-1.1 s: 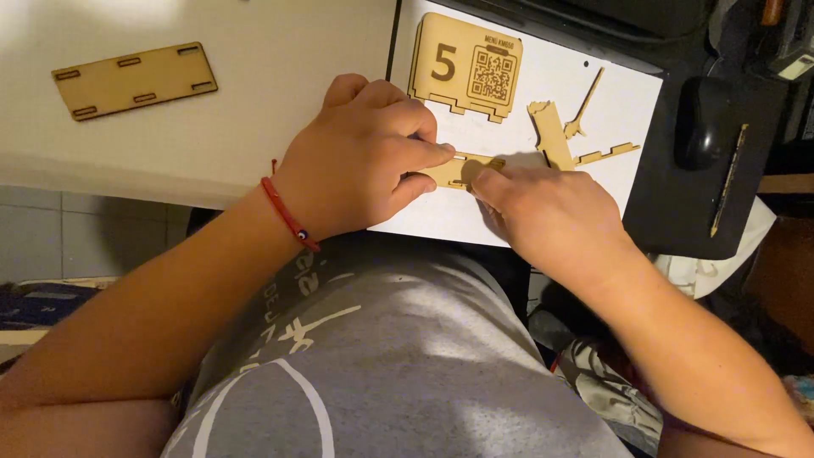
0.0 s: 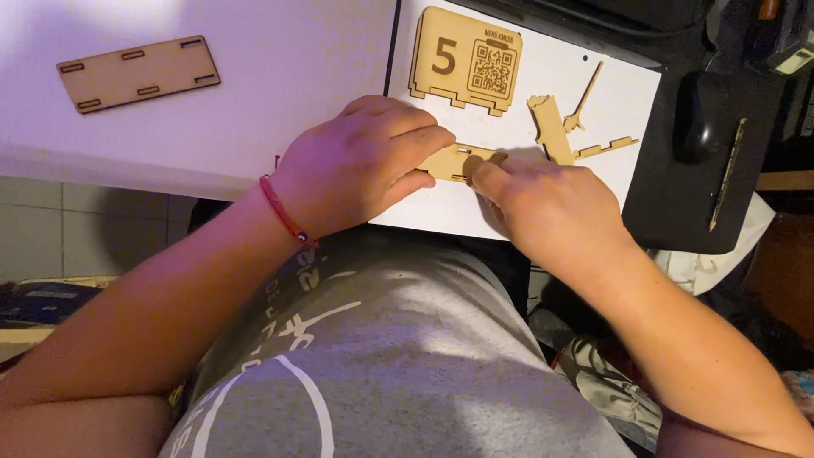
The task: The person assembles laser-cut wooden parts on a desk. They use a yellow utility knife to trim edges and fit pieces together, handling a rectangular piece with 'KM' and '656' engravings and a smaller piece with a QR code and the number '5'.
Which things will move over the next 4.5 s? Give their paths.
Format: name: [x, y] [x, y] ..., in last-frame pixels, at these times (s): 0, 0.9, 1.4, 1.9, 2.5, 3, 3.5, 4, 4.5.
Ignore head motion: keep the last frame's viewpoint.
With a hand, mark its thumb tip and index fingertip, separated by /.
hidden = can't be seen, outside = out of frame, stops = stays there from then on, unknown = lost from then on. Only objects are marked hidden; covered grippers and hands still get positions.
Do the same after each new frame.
slotted rectangular wooden base plate: [445, 162] [450, 161] [467, 102] [466, 122] [457, 156] [461, 164] stops
yellow utility knife: [497, 158] [508, 189] [453, 174] [535, 174] [639, 174] [524, 170] [518, 166] stops
left hand: [428, 184]/[442, 148] [434, 188]/[446, 146] [427, 126]/[420, 73] [425, 156]/[430, 101] [428, 180]/[442, 141] [424, 177]/[434, 161] stops
right hand: [489, 196]/[480, 169] [512, 200]/[527, 197] [463, 189]/[457, 156] outside [625, 172]/[625, 152] [529, 181]/[526, 158] [527, 174]/[520, 154] [525, 173]/[519, 152] [529, 186]/[518, 157]

